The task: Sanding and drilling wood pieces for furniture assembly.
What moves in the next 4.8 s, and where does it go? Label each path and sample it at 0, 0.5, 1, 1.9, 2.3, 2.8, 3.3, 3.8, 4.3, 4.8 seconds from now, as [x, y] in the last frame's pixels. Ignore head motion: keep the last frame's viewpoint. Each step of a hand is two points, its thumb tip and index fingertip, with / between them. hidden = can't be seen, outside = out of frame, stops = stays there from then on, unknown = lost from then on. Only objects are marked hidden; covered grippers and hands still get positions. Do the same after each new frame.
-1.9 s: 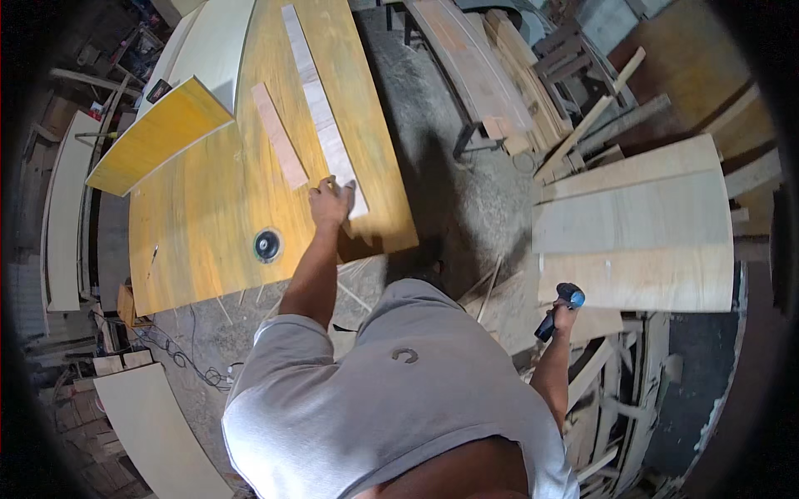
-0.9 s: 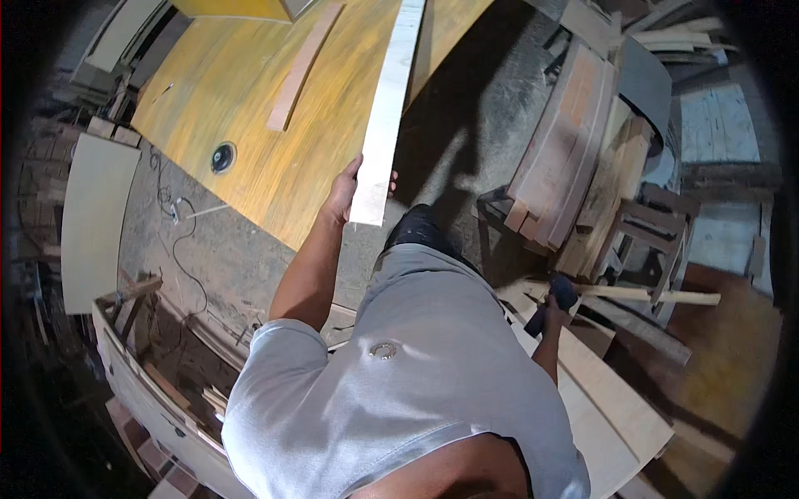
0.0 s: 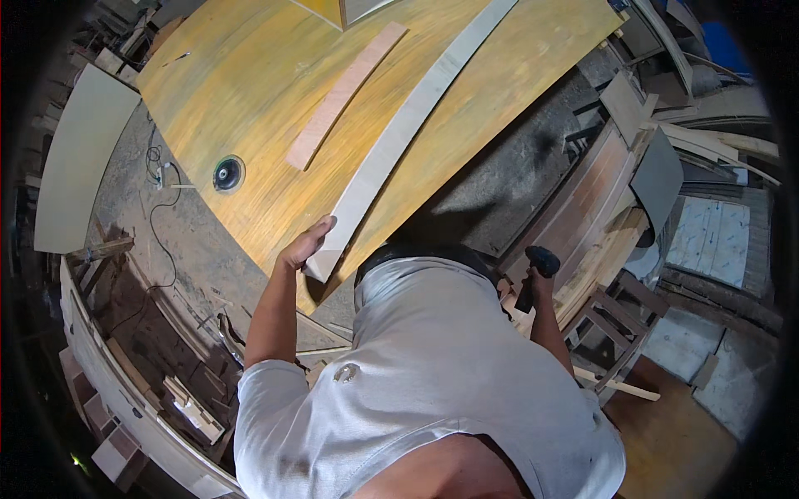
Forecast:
long pale plywood strip: [399, 130] [413, 134] [450, 113] [469, 100] [476, 105] [476, 105] [456, 118] [474, 116] stops
blue cordless drill: [539, 264] [550, 231] [466, 184] [406, 214] [401, 221] [394, 218] [458, 157] [443, 156] [430, 163] [437, 155]
orange countersink drill bit: hidden hidden [406, 185] [362, 212] [360, 210] [356, 209] [405, 160] [396, 157] [390, 158] [394, 153]
left hand: [329, 219]/[337, 220] [333, 272]/[310, 246] [378, 229]/[355, 207] [382, 227]/[360, 206] [385, 231]/[363, 207] [386, 232]/[363, 208] [366, 238]/[343, 218] [394, 179]/[381, 170] stops
right hand: [530, 267]/[534, 265] [539, 236]/[543, 230] [465, 208]/[453, 174] [415, 230]/[385, 192] [412, 239]/[378, 202] [405, 233]/[370, 199] [464, 185]/[443, 144] [453, 178]/[427, 142] [437, 181]/[413, 147] [449, 174]/[423, 138]

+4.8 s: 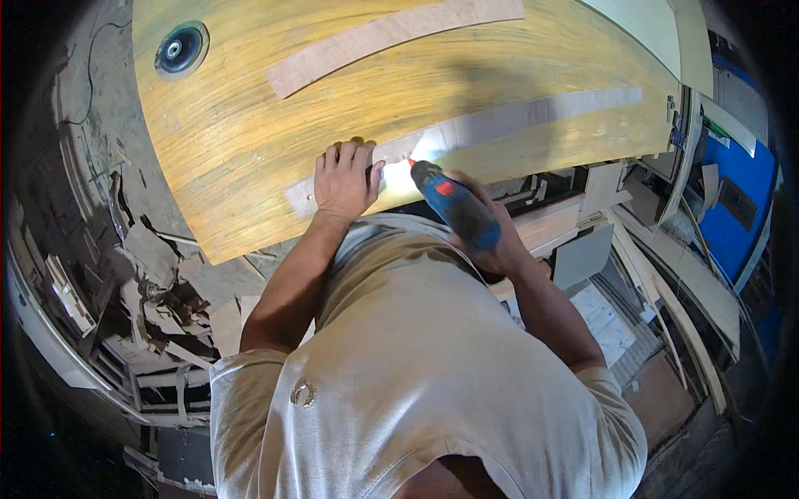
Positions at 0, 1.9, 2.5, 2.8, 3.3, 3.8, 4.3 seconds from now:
blue cordless drill: [456, 206] [580, 157] [581, 152] [581, 150] [599, 160] [613, 155] [605, 158]
orange countersink drill bit: [411, 162] [547, 120] [553, 112] [551, 112] [570, 136] [592, 125] [578, 124]
left hand: [379, 168]/[372, 145] [378, 137]/[370, 133] [464, 108]/[449, 106] [471, 109]/[454, 109] [459, 101]/[448, 101] [505, 97]/[495, 96] [515, 105]/[503, 105]
right hand: [452, 234]/[454, 176] [572, 182]/[571, 138] [581, 169]/[575, 127] [579, 169]/[573, 126] [594, 180]/[595, 142] [612, 168]/[609, 134] [604, 170]/[596, 138]

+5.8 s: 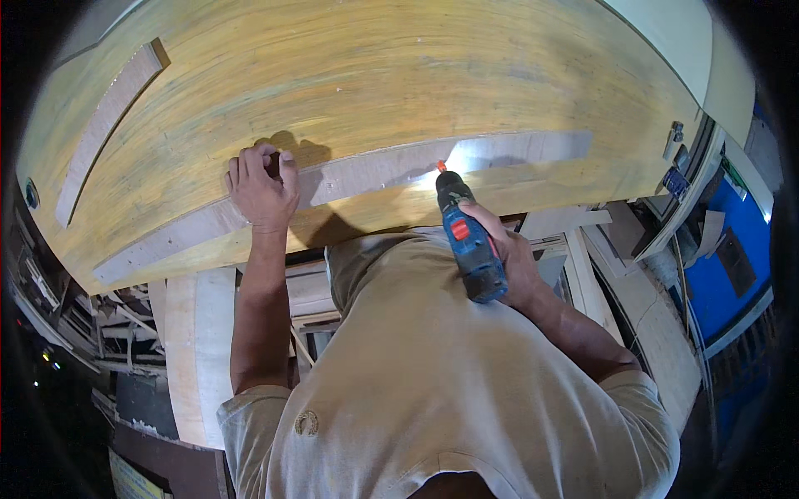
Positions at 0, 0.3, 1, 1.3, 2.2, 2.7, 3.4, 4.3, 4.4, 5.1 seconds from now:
short pinkish plywood strip: [100, 125] [100, 125] [100, 125] [100, 125] [100, 125] [100, 125] [100, 125] [114, 100] [93, 133] [235, 80]
blue cordless drill: [471, 240] [498, 250] [571, 209] [569, 215] [616, 205] [617, 202] [613, 191] [550, 278] [547, 260] [576, 254]
orange countersink drill bit: [441, 166] [526, 491] [628, 354] [712, 227] [730, 271] [731, 205] [705, 255] [640, 382] stops
left hand: [285, 154]/[273, 151] [282, 146]/[269, 140] [403, 112]/[386, 105] [399, 124]/[384, 117] [376, 117]/[366, 116] [376, 122]/[366, 121] [384, 116]/[374, 115] [131, 97]/[110, 72] [114, 122]/[103, 107] [466, 91]/[461, 56]
right hand: [462, 263]/[468, 202] [484, 270]/[501, 212] [555, 231]/[574, 187] [556, 236]/[570, 183] [602, 225]/[621, 185] [603, 217]/[616, 178] [599, 207]/[610, 173] [532, 280]/[536, 265] [524, 267]/[528, 252] [561, 256]/[564, 240]

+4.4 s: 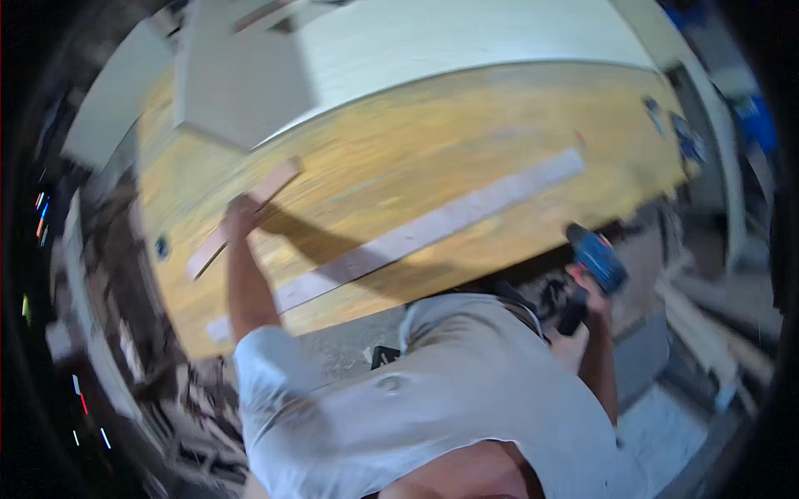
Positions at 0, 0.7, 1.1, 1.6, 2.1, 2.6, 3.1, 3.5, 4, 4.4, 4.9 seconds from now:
short pinkish plywood strip: [242, 215] [351, 185] stops
blue cordless drill: [597, 261] [631, 258] [670, 263] [677, 259] [678, 259] [678, 247] [671, 244] [658, 237] [618, 247] [584, 286] [567, 283]
orange countersink drill bit: [579, 138] [579, 138] [579, 138] [671, 214] [678, 204] [684, 190] [666, 184] [630, 167] [567, 163] [504, 197] [492, 204]
left hand: [260, 214]/[252, 202] [479, 165]/[468, 147] [598, 209]/[605, 200] [610, 209]/[615, 196] [622, 193]/[619, 181] [663, 180]/[663, 178] [667, 172]/[672, 187] [654, 170]/[663, 186] [598, 184]/[610, 199] [525, 213]/[543, 224] [511, 220]/[529, 228]
right hand: [580, 275]/[580, 266] [617, 265]/[615, 253] [660, 270]/[670, 255] [670, 270]/[680, 247] [666, 271]/[684, 244] [665, 259]/[687, 231] [652, 259]/[680, 233] [641, 251]/[663, 216] [595, 269]/[605, 241] [566, 318]/[561, 281] [540, 314]/[545, 274]

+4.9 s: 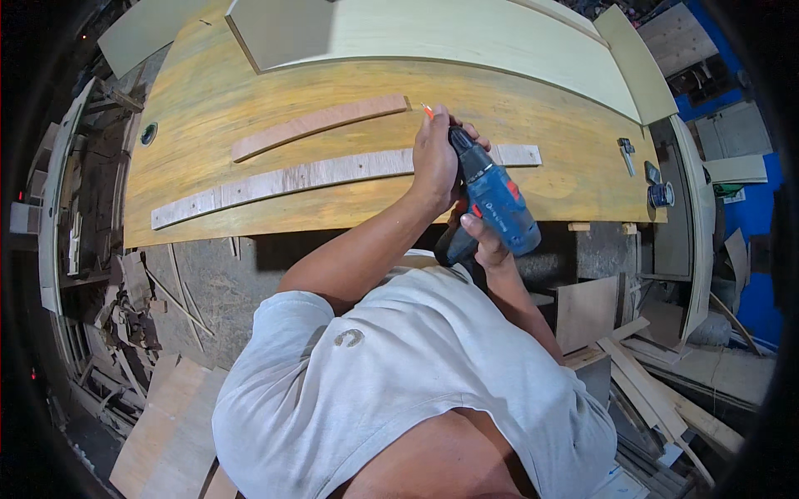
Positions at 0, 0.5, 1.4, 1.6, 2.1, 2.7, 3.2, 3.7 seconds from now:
short pinkish plywood strip: [316, 121] [316, 121] [316, 121] [316, 121] [343, 120] [393, 153] [410, 190] [407, 203]
blue cordless drill: [496, 196] [448, 219] [480, 175] [502, 192] [546, 205] [531, 209] [532, 228] [530, 222]
orange countersink drill bit: [429, 112] [497, 152] [460, 89] [493, 118] [541, 147] [516, 153] [512, 177] [496, 194]
left hand: [440, 107]/[457, 123] [462, 237]/[474, 221] [476, 142]/[478, 151] [408, 123]/[405, 112] [344, 123]/[343, 121] [383, 135]/[403, 155] [413, 210]/[420, 178] [421, 212]/[417, 194]
right hand: [465, 222]/[474, 188] [478, 199]/[486, 181] [463, 190]/[467, 159] [467, 207]/[477, 188] [519, 214]/[527, 202] [505, 224]/[510, 207] [509, 241]/[513, 228] [515, 236]/[515, 230]

